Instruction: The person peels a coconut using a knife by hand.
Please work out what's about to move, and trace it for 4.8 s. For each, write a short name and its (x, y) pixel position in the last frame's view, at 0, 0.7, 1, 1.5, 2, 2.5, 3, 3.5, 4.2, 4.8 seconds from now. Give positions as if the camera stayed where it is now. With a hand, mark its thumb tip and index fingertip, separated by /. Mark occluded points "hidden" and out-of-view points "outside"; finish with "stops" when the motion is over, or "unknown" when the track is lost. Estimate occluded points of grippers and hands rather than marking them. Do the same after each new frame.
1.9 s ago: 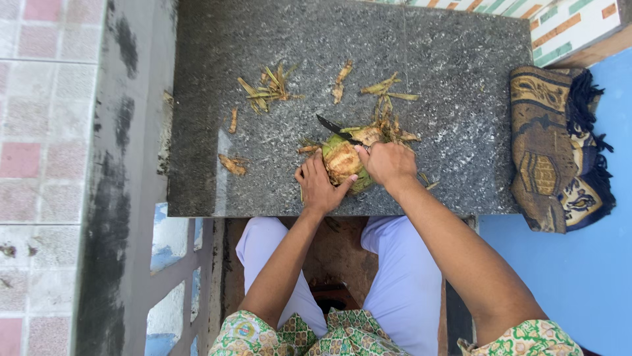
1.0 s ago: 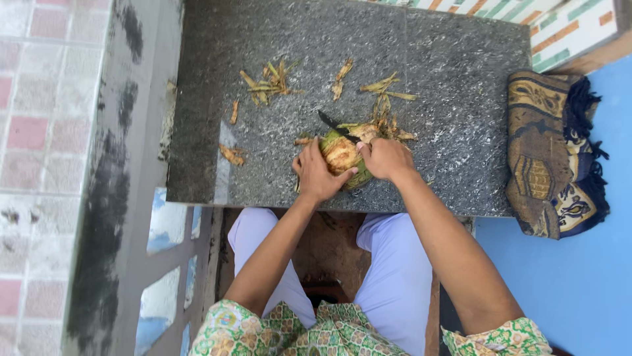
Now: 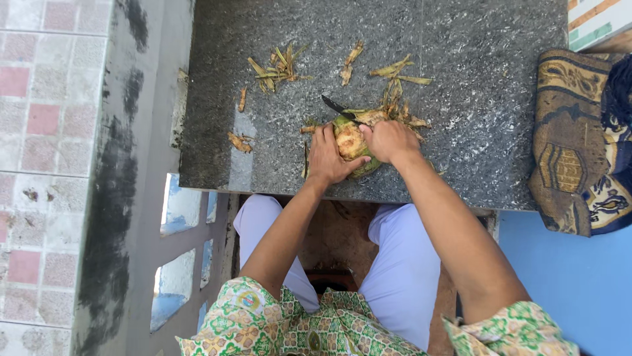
black-bladed knife: (352, 118) (352, 117) (357, 118) (357, 120) (364, 123) (362, 115) (370, 123) (364, 116) (366, 116) (377, 125)
right hand: (363, 126)/(380, 141) (364, 128)/(385, 142) (369, 130)/(387, 147) (370, 129)/(387, 139) (377, 132)/(393, 140) (371, 127)/(388, 145) (380, 133)/(393, 146) (374, 128)/(389, 150) (377, 128)/(394, 152) (387, 133)/(401, 149)

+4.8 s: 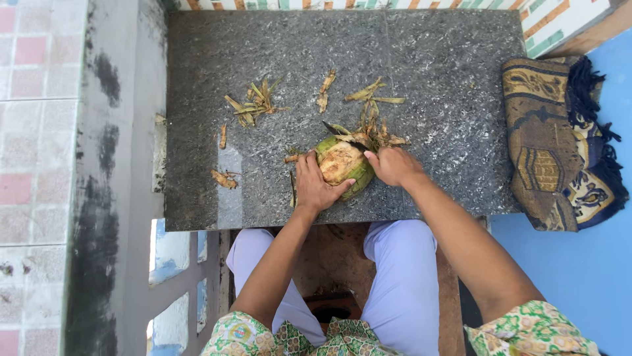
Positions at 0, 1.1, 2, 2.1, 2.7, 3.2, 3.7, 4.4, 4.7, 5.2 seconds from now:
black-bladed knife: (355, 144) (353, 144) (340, 141) (341, 140) (341, 137) (346, 135) (347, 139) (344, 139) (340, 136) (347, 140)
right hand: (366, 151)/(382, 164) (363, 151)/(379, 163) (356, 151)/(372, 157) (356, 151)/(371, 153) (356, 150)/(369, 157) (360, 149)/(371, 165) (361, 152)/(374, 166) (357, 152)/(372, 168) (356, 149)/(372, 157) (362, 152)/(376, 168)

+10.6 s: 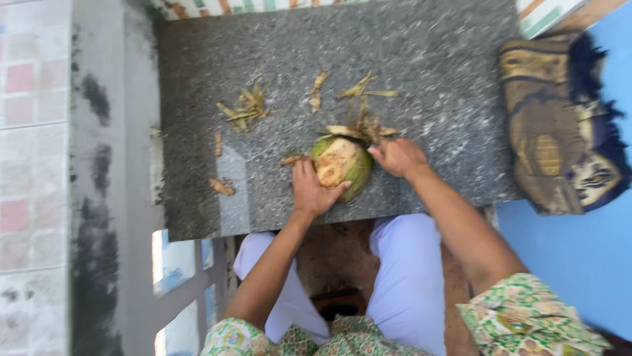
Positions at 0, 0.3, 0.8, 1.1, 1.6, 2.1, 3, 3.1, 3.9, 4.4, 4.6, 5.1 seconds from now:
black-bladed knife: (357, 141) (355, 137) (345, 131) (342, 128) (342, 129) (347, 129) (353, 128) (352, 117) (315, 146) (318, 148) (318, 148) (329, 148)
left hand: (348, 184)/(311, 160) (349, 182)/(311, 157) (355, 175)/(312, 147) (355, 176)/(313, 146) (357, 178)/(315, 147) (357, 176)/(316, 147) (357, 177)/(318, 148) (356, 179)/(317, 147) (344, 175)/(305, 151) stops
right hand: (372, 150)/(385, 151) (370, 147)/(384, 164) (363, 144)/(374, 152) (356, 141)/(371, 152) (358, 142)/(372, 151) (364, 143)/(378, 148) (364, 134)/(378, 145) (370, 133)/(379, 146) (329, 151)/(355, 158) (331, 155)/(354, 155) (330, 155)/(353, 150) (344, 156)/(369, 157)

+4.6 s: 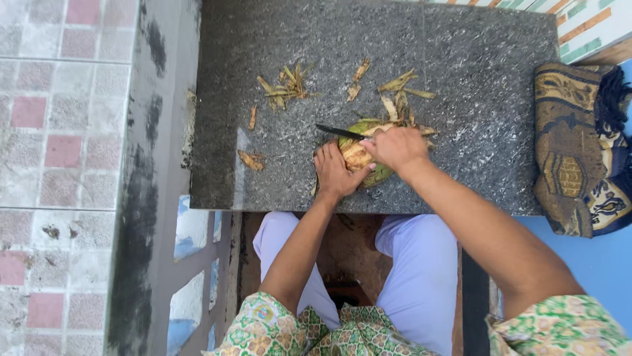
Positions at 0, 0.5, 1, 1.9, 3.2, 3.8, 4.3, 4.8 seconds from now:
black-bladed knife: (350, 134) (360, 136) (354, 127) (368, 129) (372, 127) (363, 124) (364, 124) (371, 127)
right hand: (362, 143)/(383, 141) (375, 146)/(398, 150) (365, 138)/(386, 143) (382, 139)/(400, 147) (385, 139)/(402, 150) (378, 135)/(389, 143) (376, 135)/(391, 145) (386, 141)/(400, 148)

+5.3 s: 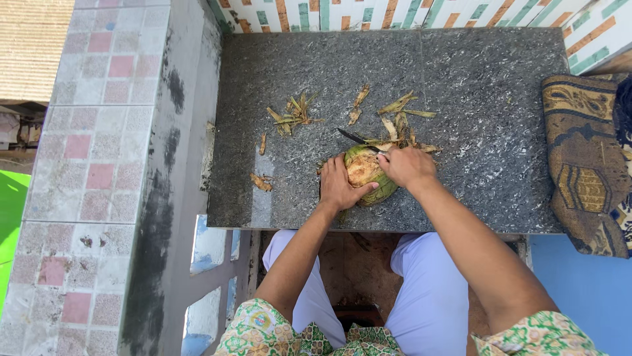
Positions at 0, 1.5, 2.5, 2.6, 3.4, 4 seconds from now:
black-bladed knife: (365, 144) (373, 145) (370, 139) (374, 142) (376, 142) (381, 134)
right hand: (379, 156)/(394, 165) (389, 157)/(400, 163) (382, 153)/(395, 161) (389, 156)/(401, 162) (391, 153)/(404, 164) (394, 147)/(404, 154)

